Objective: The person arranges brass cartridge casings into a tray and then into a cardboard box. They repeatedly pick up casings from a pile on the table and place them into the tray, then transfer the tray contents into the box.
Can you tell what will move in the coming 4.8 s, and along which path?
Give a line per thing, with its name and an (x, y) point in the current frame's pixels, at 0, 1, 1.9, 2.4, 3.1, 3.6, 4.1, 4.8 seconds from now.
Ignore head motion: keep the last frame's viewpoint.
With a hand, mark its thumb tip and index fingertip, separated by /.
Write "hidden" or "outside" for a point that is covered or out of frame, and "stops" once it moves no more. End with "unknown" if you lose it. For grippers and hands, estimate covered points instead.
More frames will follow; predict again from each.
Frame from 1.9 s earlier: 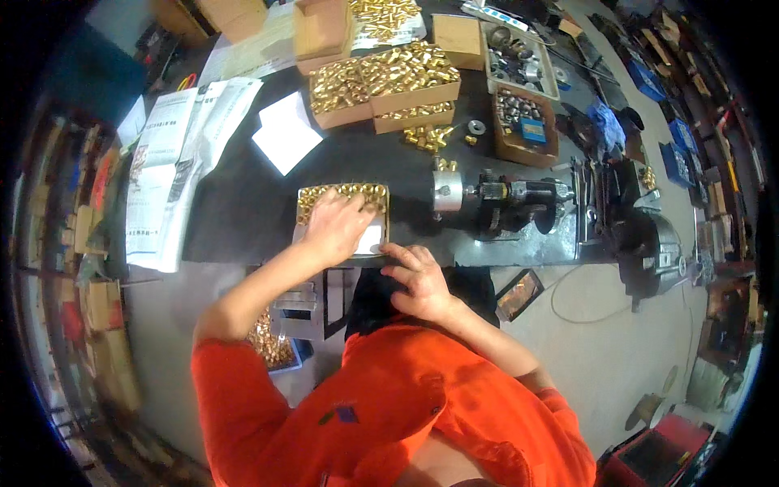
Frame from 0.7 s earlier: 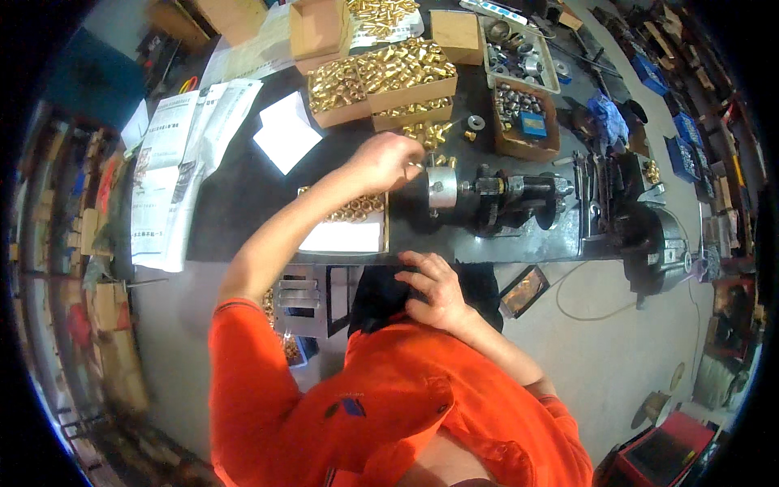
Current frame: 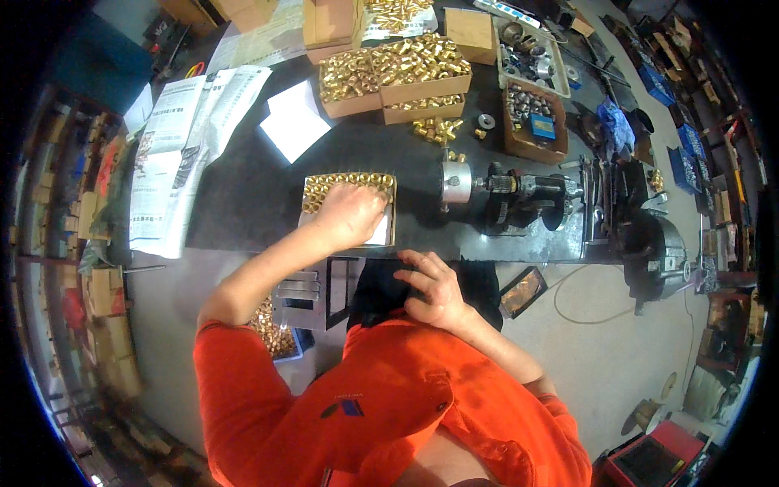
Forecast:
brass casing: (461, 157) hidden (367, 191) (384, 216) (385, 210) hidden hidden hidden
brass casing: (480, 134) (480, 134) (480, 134) (480, 134) (480, 134) (480, 134) (481, 139) (368, 205)
left hand: (380, 215)/(377, 205) (464, 167)/(459, 157) (363, 197)/(366, 185) (379, 234)/(380, 223) (384, 216)/(381, 201) (453, 150)/(450, 141) (470, 144)/(476, 132) (362, 216)/(364, 203)
right hand: (412, 299)/(402, 275) (419, 296)/(409, 272) (421, 298)/(410, 274) (421, 298)/(411, 275) (421, 299)/(410, 276) (423, 298)/(417, 276) (430, 295)/(424, 272) (426, 298)/(417, 276)

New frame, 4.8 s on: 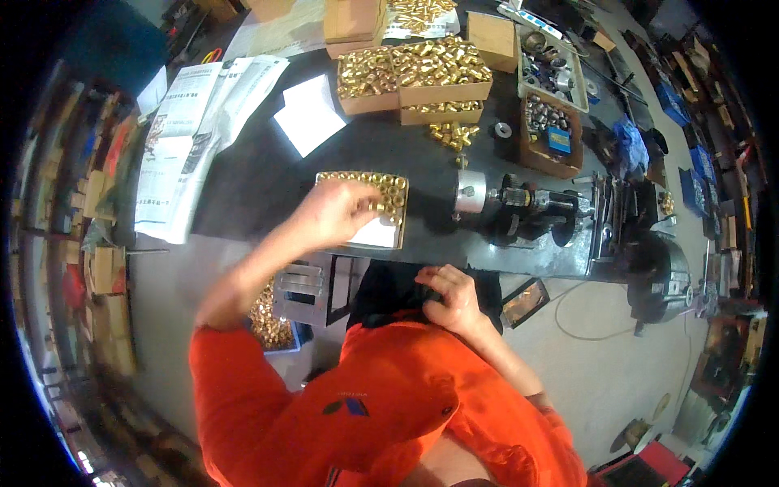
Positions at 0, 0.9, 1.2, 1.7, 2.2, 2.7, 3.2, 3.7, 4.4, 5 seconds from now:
brass casing: hidden hidden hidden hidden hidden (367, 179) (376, 216) hidden hidden hidden
left hand: (371, 216)/(375, 204) (386, 224)/(383, 218) (388, 188)/(384, 180) (465, 142)/(458, 132) (455, 133)/(448, 130) (376, 183)/(380, 172) (372, 226)/(373, 215) (373, 196)/(370, 183) (454, 172)/(451, 164) (353, 206)/(346, 193)
right hand: (429, 302)/(422, 280) (412, 293)/(404, 269) (412, 294)/(404, 269) (423, 292)/(416, 268) (421, 295)/(415, 270) (421, 301)/(413, 276) (413, 303)/(404, 279) (414, 302)/(406, 279) (419, 301)/(413, 276) (420, 304)/(411, 282)

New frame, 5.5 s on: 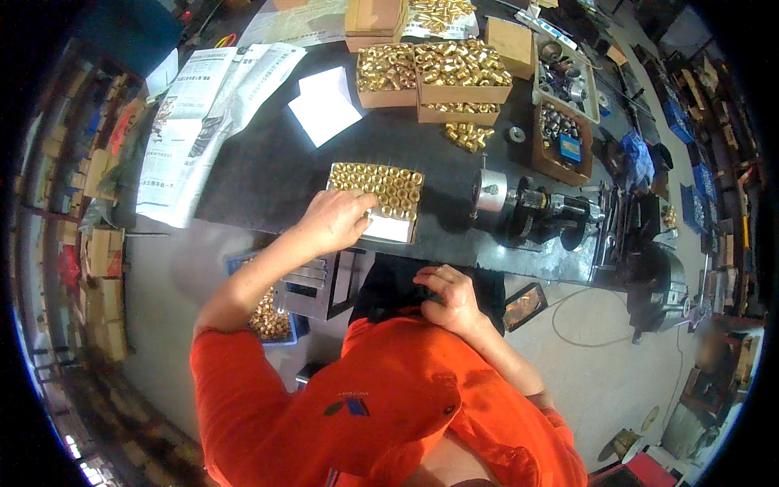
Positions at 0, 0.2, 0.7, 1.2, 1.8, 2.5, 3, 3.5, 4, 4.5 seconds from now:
left hand: (368, 221)/(369, 207) (367, 222)/(368, 209) (377, 217)/(376, 205) (412, 163)/(408, 153) (443, 144)/(446, 139) (360, 218)/(359, 210) (366, 214)/(367, 204) (371, 217)/(369, 203) (366, 203)/(364, 185) (466, 139)/(465, 135)

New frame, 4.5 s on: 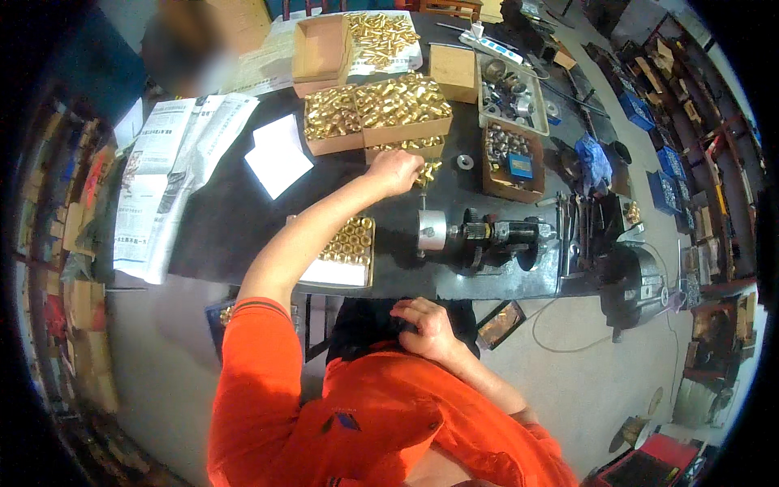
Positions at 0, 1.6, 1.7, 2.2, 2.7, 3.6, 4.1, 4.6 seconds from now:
brass casing: (420, 170) (321, 249) (321, 250) hidden hidden hidden hidden hidden
left hand: (417, 174)/(416, 169) (318, 259)/(317, 250) (318, 259)/(316, 250) (388, 181)/(393, 177) (409, 188)/(416, 179) (295, 259)/(297, 250) (304, 262)/(302, 252) (305, 259)/(303, 255)
right hand: (404, 332)/(396, 313) (400, 340)/(389, 320) (400, 340)/(389, 320) (398, 340)/(389, 320) (418, 348)/(410, 331) stops

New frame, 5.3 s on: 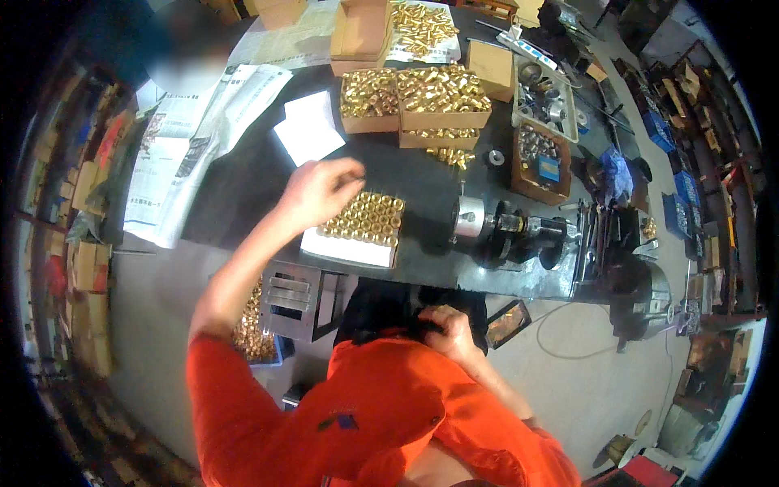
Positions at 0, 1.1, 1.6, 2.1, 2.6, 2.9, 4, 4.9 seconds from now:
brass casing: hidden (406, 159) (312, 231) (320, 230) hidden hidden hidden hidden
brass casing: hidden hidden hidden hidden hidden hidden (466, 158) (312, 238)
left hand: (357, 186)/(358, 175) (401, 162)/(394, 157) (308, 236)/(310, 226) (318, 234)/(318, 227) (317, 237)/(316, 232) (317, 235)/(315, 229) (448, 171)/(451, 166) (313, 245)/(308, 236)

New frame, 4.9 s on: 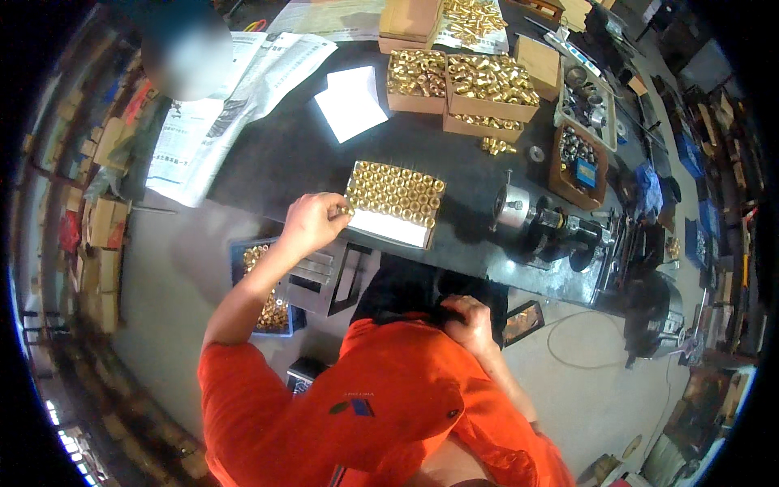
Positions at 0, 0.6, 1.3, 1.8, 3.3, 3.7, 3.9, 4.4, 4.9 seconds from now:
brass casing: hidden hidden hidden hidden (465, 149) (346, 200) (349, 215) stops
left hand: (346, 216)/(342, 207) (346, 217)/(341, 208) (344, 213)/(337, 207) (335, 199)/(331, 184) (459, 155)/(462, 144) (342, 205)/(341, 197) (351, 221)/(348, 212) (358, 220)/(354, 209) (355, 218)/(349, 201)

